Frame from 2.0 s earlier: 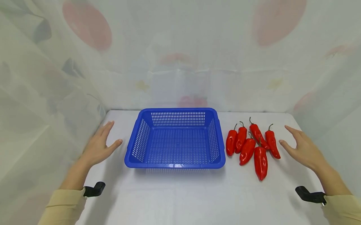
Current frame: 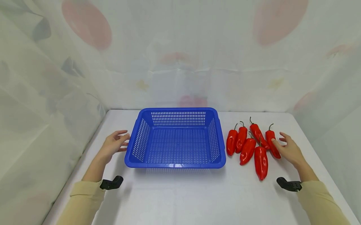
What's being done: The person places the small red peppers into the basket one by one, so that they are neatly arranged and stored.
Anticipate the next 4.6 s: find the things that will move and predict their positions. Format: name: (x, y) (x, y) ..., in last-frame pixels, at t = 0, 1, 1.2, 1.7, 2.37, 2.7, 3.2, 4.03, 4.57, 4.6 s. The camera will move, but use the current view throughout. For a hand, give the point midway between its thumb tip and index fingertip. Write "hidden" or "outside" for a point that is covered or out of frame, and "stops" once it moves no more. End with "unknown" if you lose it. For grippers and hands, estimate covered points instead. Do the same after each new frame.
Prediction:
small red pepper: (272, 143) (273, 144) (273, 144) (272, 144) (271, 144) (271, 144) (273, 143) (267, 131) (258, 126) (257, 126)
left hand: (122, 134) (130, 137) stops
right hand: (273, 137) (273, 139) (272, 140) (270, 141) (269, 141) (269, 141) (271, 140) (266, 128) (257, 121) (256, 121)

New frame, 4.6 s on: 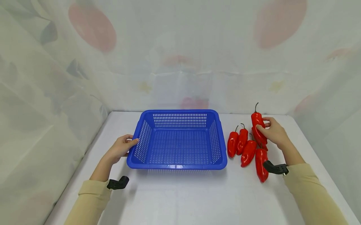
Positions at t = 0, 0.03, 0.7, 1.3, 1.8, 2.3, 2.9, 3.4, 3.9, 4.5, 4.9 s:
small red pepper: (258, 128) (258, 128) (241, 123) (226, 123) (213, 126) (203, 128) (191, 132) (179, 135) (172, 137) (165, 140) (162, 140)
right hand: (257, 123) (257, 122) (240, 115) (224, 115) (211, 118) (199, 121) (188, 124) (176, 128) (168, 129) (162, 132) (159, 132)

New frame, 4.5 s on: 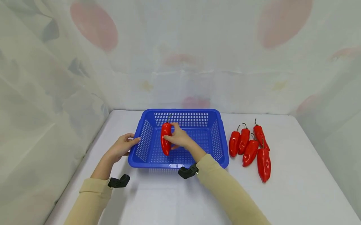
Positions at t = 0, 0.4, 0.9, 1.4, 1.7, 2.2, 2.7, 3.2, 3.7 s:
small red pepper: (166, 139) (163, 139) (162, 140) (158, 143) (155, 146) (154, 149) stops
right hand: (163, 131) (160, 132) (158, 133) (154, 136) (152, 139) (151, 143) stops

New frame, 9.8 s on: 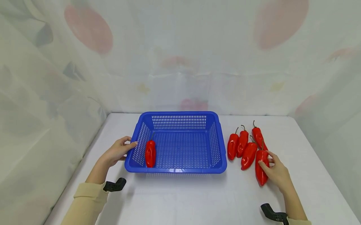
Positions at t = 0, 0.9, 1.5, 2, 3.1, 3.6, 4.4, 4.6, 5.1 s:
small red pepper: (262, 167) (256, 155) (247, 149) (240, 141) (218, 135) (208, 134) (191, 135) (187, 135) (180, 135)
right hand: (261, 158) (255, 145) (246, 137) (238, 130) (214, 125) (203, 124) (185, 125) (182, 126) (175, 126)

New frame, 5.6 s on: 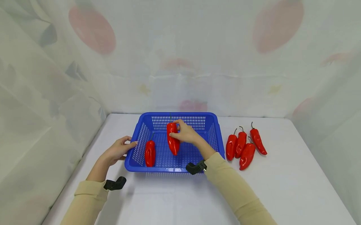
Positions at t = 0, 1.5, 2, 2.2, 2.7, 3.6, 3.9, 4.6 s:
small red pepper: (173, 138) (164, 147) (162, 150) (162, 151) (161, 154) stops
right hand: (168, 129) (159, 139) (157, 142) (157, 142) (156, 145) stops

